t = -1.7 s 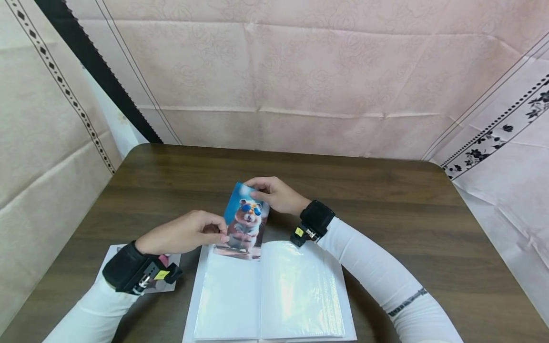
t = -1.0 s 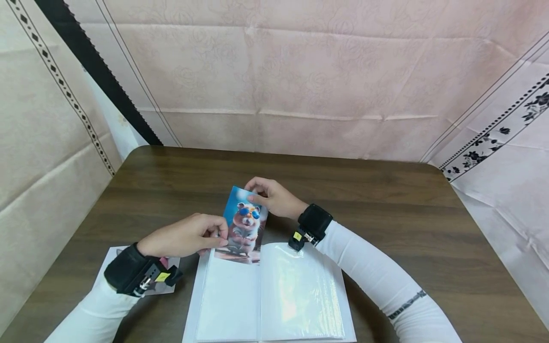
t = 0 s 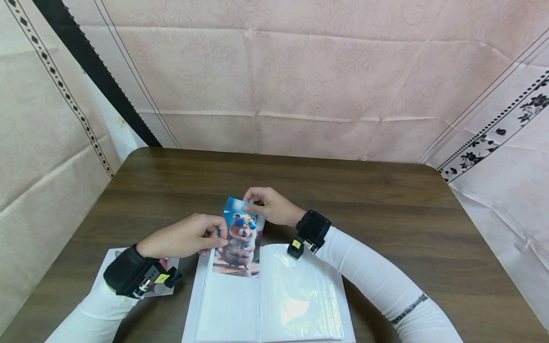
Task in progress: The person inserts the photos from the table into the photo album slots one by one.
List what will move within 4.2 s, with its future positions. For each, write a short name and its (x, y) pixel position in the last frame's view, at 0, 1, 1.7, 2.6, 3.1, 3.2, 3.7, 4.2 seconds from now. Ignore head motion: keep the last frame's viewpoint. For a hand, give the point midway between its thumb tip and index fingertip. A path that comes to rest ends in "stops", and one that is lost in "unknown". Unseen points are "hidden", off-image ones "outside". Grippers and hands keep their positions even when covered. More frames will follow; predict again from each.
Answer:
photo of hamster in sunglasses: (239, 237) (237, 255) (236, 266) (233, 273) (232, 275) (233, 276) (230, 281) (228, 286)
right hand: (241, 208) (239, 225) (237, 235) stops

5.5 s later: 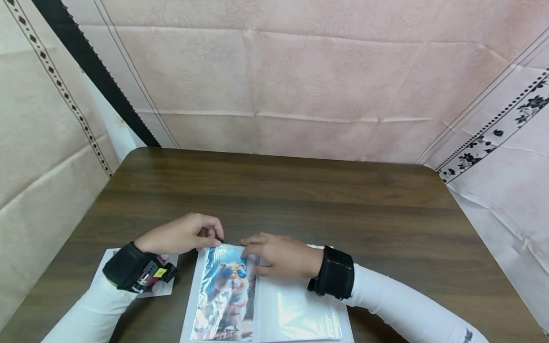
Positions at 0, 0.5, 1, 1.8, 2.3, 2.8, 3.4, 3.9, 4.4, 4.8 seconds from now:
photo of cat with pink heart: (138, 272) (138, 272) (138, 272) (136, 272) (136, 269) (141, 257) (168, 227) (189, 229) (210, 228) (225, 232)
left hand: (218, 242) (192, 230) (171, 240) (125, 253) (119, 257) (128, 242) (150, 210) (177, 209) (200, 206) (217, 208)
right hand: (245, 265) (256, 283) (258, 286) (259, 290) (260, 291) (262, 289) (262, 287) (263, 282) (269, 268) (276, 253)

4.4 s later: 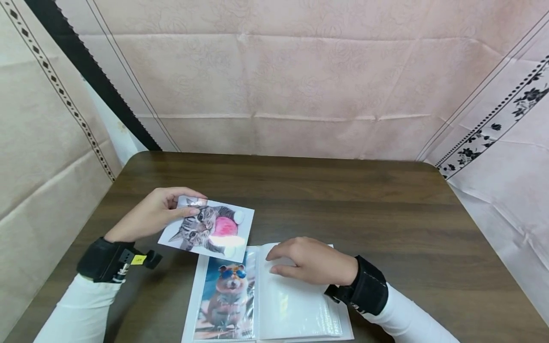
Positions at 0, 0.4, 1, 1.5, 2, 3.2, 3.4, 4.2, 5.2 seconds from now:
photo of cat with pink heart: (208, 228) (224, 232) (244, 240) (258, 244) (261, 247) (268, 227) (265, 219) (258, 210) (262, 213)
plastic album sleeve page: (297, 291) (297, 291) (297, 291) (297, 291) (297, 291) (297, 291) (297, 291) (296, 289) (284, 290)
left hand: (199, 207) (216, 209) (240, 214) (256, 215) (262, 211) (247, 201) (242, 194) (235, 189) (238, 191)
right hand: (268, 267) (275, 251) (288, 239) (280, 234) (277, 237) (289, 229) (293, 231) (298, 248) (294, 250)

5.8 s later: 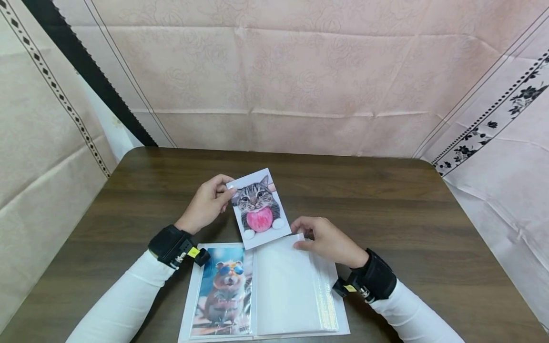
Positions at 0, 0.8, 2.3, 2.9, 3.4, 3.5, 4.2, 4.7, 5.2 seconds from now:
photo of cat with pink heart: (258, 209) (259, 208) (259, 210) (258, 209) (258, 209) (258, 209) (260, 196) (265, 201) (266, 205)

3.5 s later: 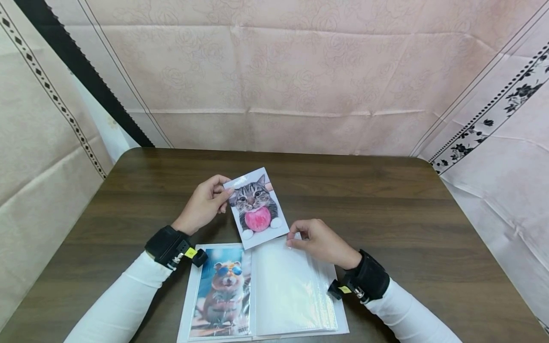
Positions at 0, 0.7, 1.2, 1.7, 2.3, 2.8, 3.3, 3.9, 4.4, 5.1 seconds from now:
photo of cat with pink heart: (256, 209) (257, 196) (262, 200) (264, 205) stops
left hand: (231, 188) (228, 187) (233, 192) (237, 196) (241, 193) (242, 194) (245, 193) stops
right hand: (286, 243) (285, 238) (286, 238) (288, 240) (293, 234) stops

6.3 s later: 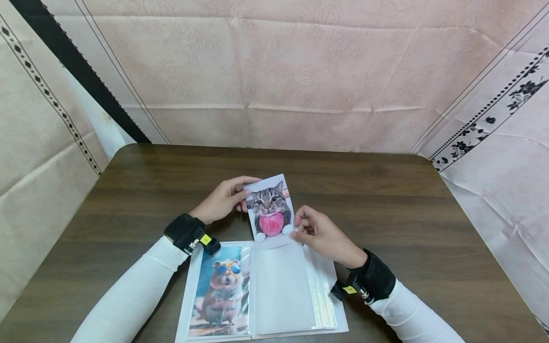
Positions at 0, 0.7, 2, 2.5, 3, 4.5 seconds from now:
photo of cat with pink heart: (270, 212) (273, 221) (275, 234) (275, 238) (275, 239) (276, 249)
left hand: (254, 186) (257, 193) (260, 205) (261, 207) (262, 208) (264, 217)

